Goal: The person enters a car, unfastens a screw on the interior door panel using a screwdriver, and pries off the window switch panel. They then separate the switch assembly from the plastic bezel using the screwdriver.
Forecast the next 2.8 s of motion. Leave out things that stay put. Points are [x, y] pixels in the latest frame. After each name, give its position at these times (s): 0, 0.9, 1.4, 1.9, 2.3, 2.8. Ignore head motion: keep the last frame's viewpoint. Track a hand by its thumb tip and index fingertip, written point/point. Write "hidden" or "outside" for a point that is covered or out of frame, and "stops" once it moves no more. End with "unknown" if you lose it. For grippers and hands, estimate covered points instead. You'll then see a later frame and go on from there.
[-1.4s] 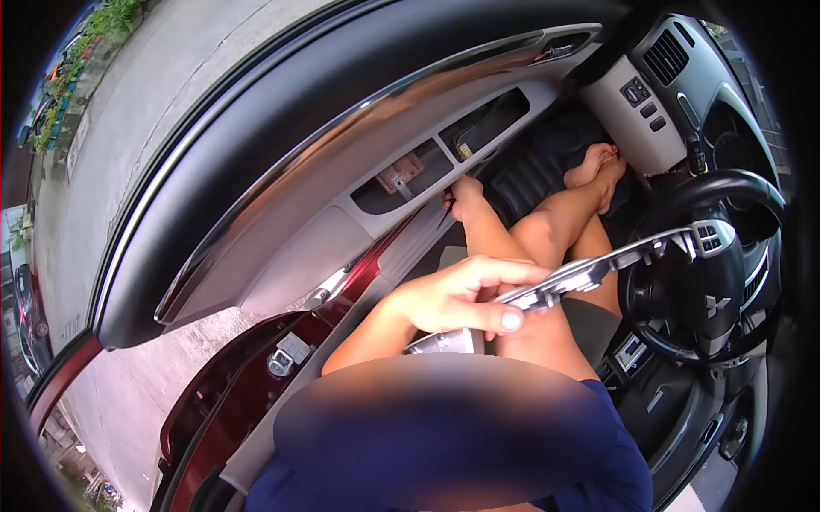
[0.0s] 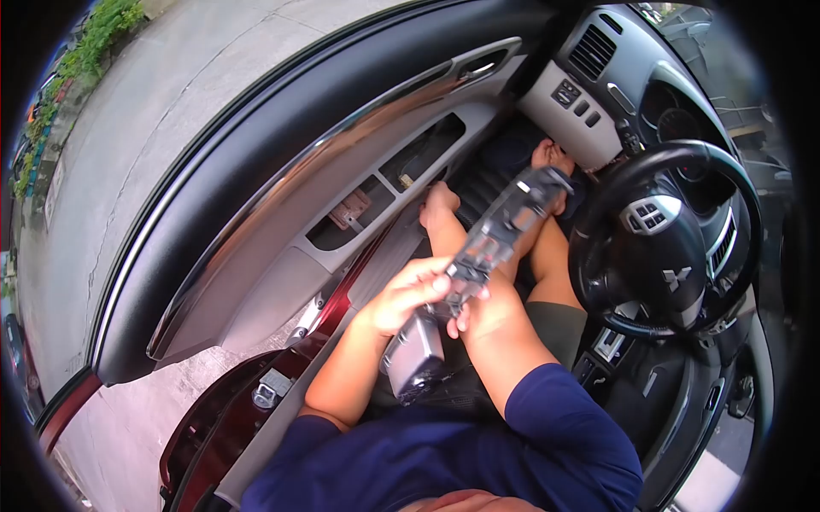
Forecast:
silver window switch bezel: [471, 271] [498, 296] [501, 291] [485, 291] [489, 298] [489, 306]
left hand: [444, 277]/[480, 282] [514, 301]/[514, 285] [518, 338]/[518, 298] [487, 290]/[492, 293] [501, 298]/[499, 295] [482, 277]/[472, 239]
right hand: [437, 184]/[432, 184] [490, 375]/[508, 331] [500, 372]/[517, 335] [506, 367]/[521, 338] [513, 370]/[526, 344] [523, 372]/[539, 346]

